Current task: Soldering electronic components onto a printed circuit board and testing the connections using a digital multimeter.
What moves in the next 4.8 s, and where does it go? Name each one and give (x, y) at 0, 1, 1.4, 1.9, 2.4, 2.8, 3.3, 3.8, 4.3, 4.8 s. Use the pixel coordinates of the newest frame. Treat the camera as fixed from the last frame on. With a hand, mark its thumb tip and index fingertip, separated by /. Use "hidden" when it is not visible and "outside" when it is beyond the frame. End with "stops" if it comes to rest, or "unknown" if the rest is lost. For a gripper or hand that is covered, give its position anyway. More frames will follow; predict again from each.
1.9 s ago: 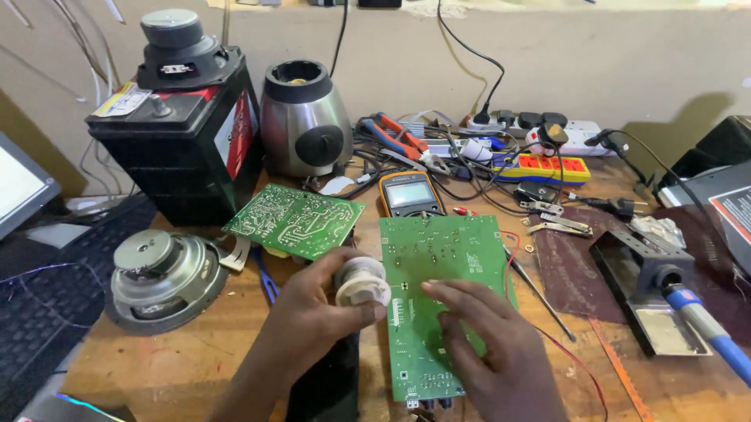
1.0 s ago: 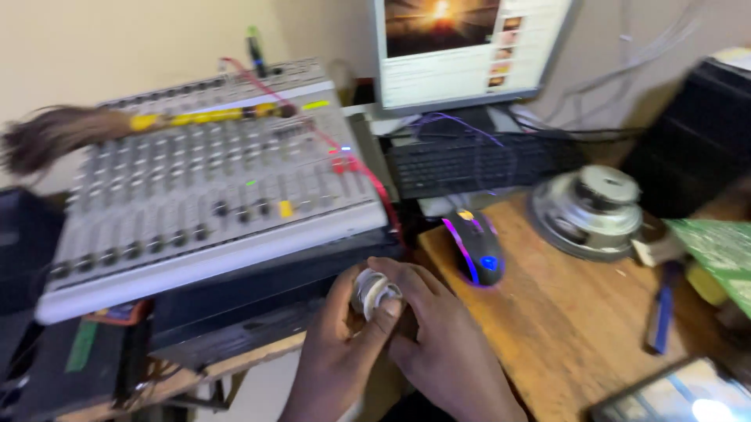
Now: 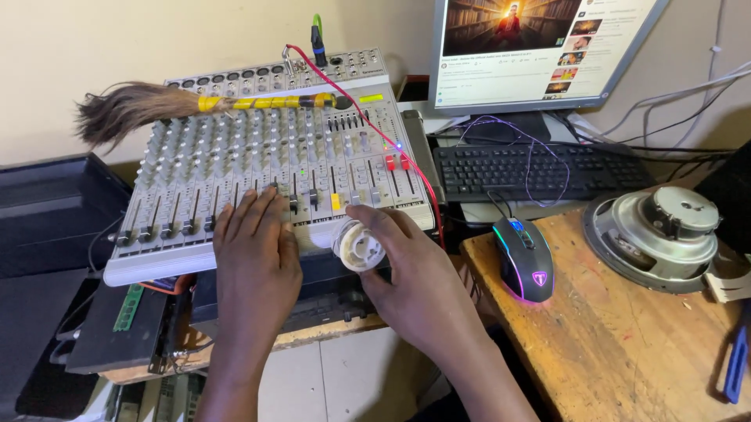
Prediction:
white spool of solder wire: (358, 245) (358, 249) (407, 257) (542, 308) (655, 354) outside outside outside outside outside
left hand: (284, 228)/(283, 198) (300, 221)/(298, 192) (368, 260)/(378, 231) (540, 318)/(536, 273) (647, 356)/(645, 313) outside outside outside outside outside
right hand: (369, 273)/(349, 212) (375, 278)/(350, 214) (417, 286)/(401, 223) (539, 339)/(549, 268) (640, 392)/(695, 310) outside outside outside outside outside

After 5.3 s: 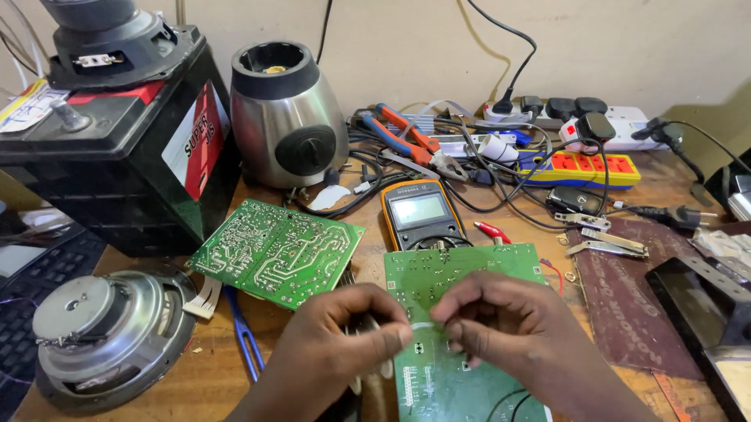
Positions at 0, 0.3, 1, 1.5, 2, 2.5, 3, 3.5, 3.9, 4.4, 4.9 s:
white spool of solder wire: (368, 352) (361, 353) (363, 338) (371, 345) (354, 329) (351, 319) (347, 318) (347, 314) (343, 329) (350, 328) (352, 325)
blue and grey soldering iron: outside outside outside outside outside outside outside outside (533, 217) (547, 253) (543, 260)
left hand: (411, 331)/(403, 333) (390, 309)/(386, 314) (400, 323)/(406, 320) (408, 331)/(413, 322) (384, 317)/(393, 319) (390, 309)/(390, 307) (386, 305)/(388, 306) (383, 307)/(387, 305) (374, 312)/(381, 313) (375, 313)/(380, 305) (377, 310)/(381, 305)
right hand: (448, 328)/(440, 319) (511, 274)/(495, 257) (471, 290)/(461, 280) (468, 297)/(454, 289) (530, 265)/(503, 241) outside/(749, 299) outside outside (553, 185)/(521, 206) (567, 221)/(536, 242) (558, 226)/(527, 251)

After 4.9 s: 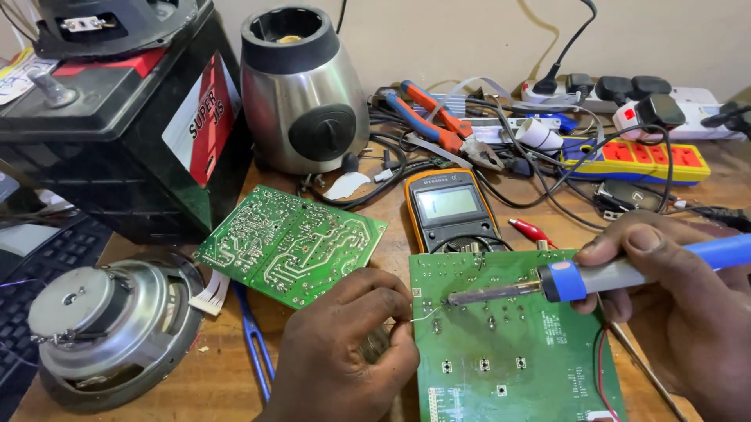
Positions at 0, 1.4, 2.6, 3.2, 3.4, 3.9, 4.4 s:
blue and grey soldering iron: (610, 275) (616, 290) (625, 289) (614, 298) (614, 296) (616, 298) (627, 293)
right hand: (636, 235)/(589, 262) (635, 260)/(594, 280) (641, 257)/(606, 276) (635, 266)/(604, 293) (637, 261)/(594, 285) (635, 262)/(598, 288) (646, 258)/(604, 279)

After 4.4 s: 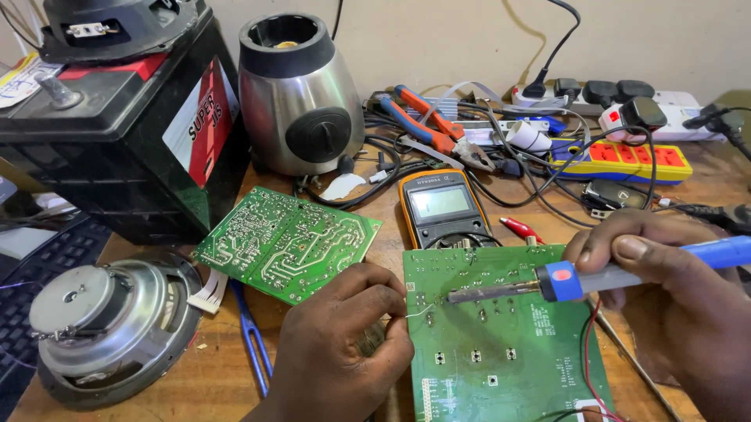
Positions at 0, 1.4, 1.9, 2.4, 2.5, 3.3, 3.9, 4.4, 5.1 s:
blue and grey soldering iron: (604, 277) (607, 272) (601, 276) (603, 274) (611, 268) (619, 268) (640, 256) (628, 261) (630, 244)
right hand: (625, 247)/(588, 269) (627, 242)/(591, 262) (622, 243)/(586, 266) (625, 239)/(587, 261) (631, 237)/(592, 258) (639, 236)/(602, 258) (658, 227)/(628, 244) (647, 231)/(612, 250) (657, 217)/(618, 230)

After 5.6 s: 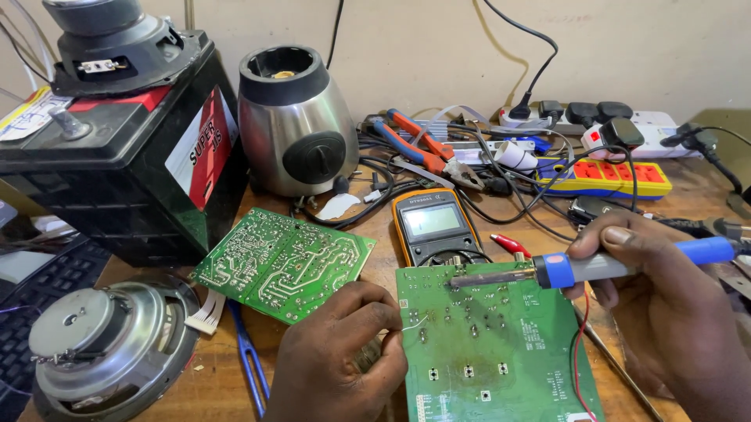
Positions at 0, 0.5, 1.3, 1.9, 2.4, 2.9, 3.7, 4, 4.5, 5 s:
white spool of solder wire: (367, 355) (367, 355) (382, 328) (391, 324) (390, 330) (385, 317) (377, 308) (375, 324) (372, 353) (369, 385)
blue and grey soldering iron: (598, 266) (599, 270) (622, 277) outside outside outside stops
red alligator clip test lead: (509, 245) (509, 245) (509, 245) (509, 245) (509, 245) (509, 245) (569, 257) (558, 246) (494, 266) (482, 303)
left hand: (393, 337)/(397, 335) (395, 335)/(401, 330) (409, 278)/(401, 284) (402, 288)/(410, 293) (403, 290)/(409, 298) (407, 294)/(419, 283) (406, 282)/(418, 280) (394, 316)/(379, 331) (387, 355)/(369, 361) (366, 303)/(389, 309)
right hand: (616, 237)/(586, 254) (608, 243)/(577, 261) (616, 243)/(577, 261) outside outside outside (644, 315)/(621, 292) (581, 286)/(554, 276) (594, 206)/(529, 229) (485, 296)/(475, 280)

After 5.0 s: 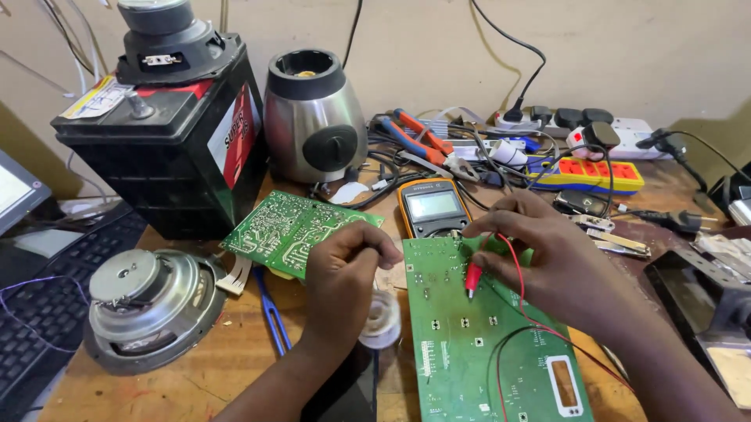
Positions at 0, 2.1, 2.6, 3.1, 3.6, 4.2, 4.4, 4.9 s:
white spool of solder wire: (378, 319) (410, 316) stops
red alligator clip test lead: (473, 277) (467, 260) (462, 269) (475, 242) (461, 258) (462, 258) (469, 249) (466, 258)
black alligator clip test lead: hidden hidden (434, 272) (409, 269) (418, 267) (414, 276) (410, 271) (417, 281)
left hand: (376, 259)/(395, 262) (460, 349)/(471, 340) (462, 290)/(454, 260) (431, 270)/(435, 263) (427, 273)/(431, 256) (430, 280)/(434, 268) (428, 279)/(428, 263) (434, 285)/(436, 277)
right hand: (474, 255)/(466, 244) (478, 275)/(457, 264) (442, 291)/(442, 277) (474, 249)/(460, 238) (456, 263)/(448, 254) (453, 261)/(449, 255) (459, 253)/(457, 250) (460, 265)/(452, 260)

